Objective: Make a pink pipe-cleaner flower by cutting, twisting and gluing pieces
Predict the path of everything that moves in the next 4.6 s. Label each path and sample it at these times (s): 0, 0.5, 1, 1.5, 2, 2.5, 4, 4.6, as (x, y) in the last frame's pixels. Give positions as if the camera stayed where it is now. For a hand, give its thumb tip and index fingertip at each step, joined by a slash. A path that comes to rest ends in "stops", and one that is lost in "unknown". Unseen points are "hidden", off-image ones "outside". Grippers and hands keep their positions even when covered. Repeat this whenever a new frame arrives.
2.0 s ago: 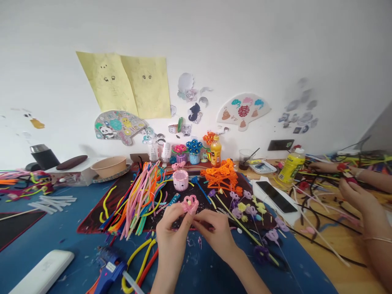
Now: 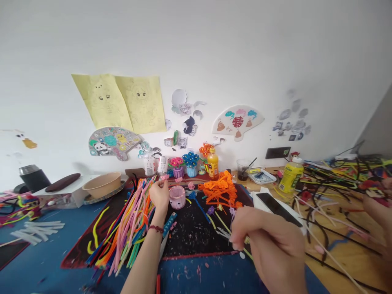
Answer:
pink pipe-cleaner flower: (162, 180) (162, 176) (182, 211) (191, 257) (203, 232) (200, 237) (200, 252) (199, 253)
pink pipe-cleaner petal piece: (165, 177) (166, 171) (185, 214) (190, 263) (203, 235) (200, 240) (201, 256) (200, 258)
left hand: (168, 182)/(163, 181) (167, 176)/(166, 178) (182, 224)/(183, 228) (183, 264)/(188, 264) (203, 243)/(196, 224) (200, 247)/(196, 232) (192, 245)/(197, 245) (196, 245)/(196, 249)

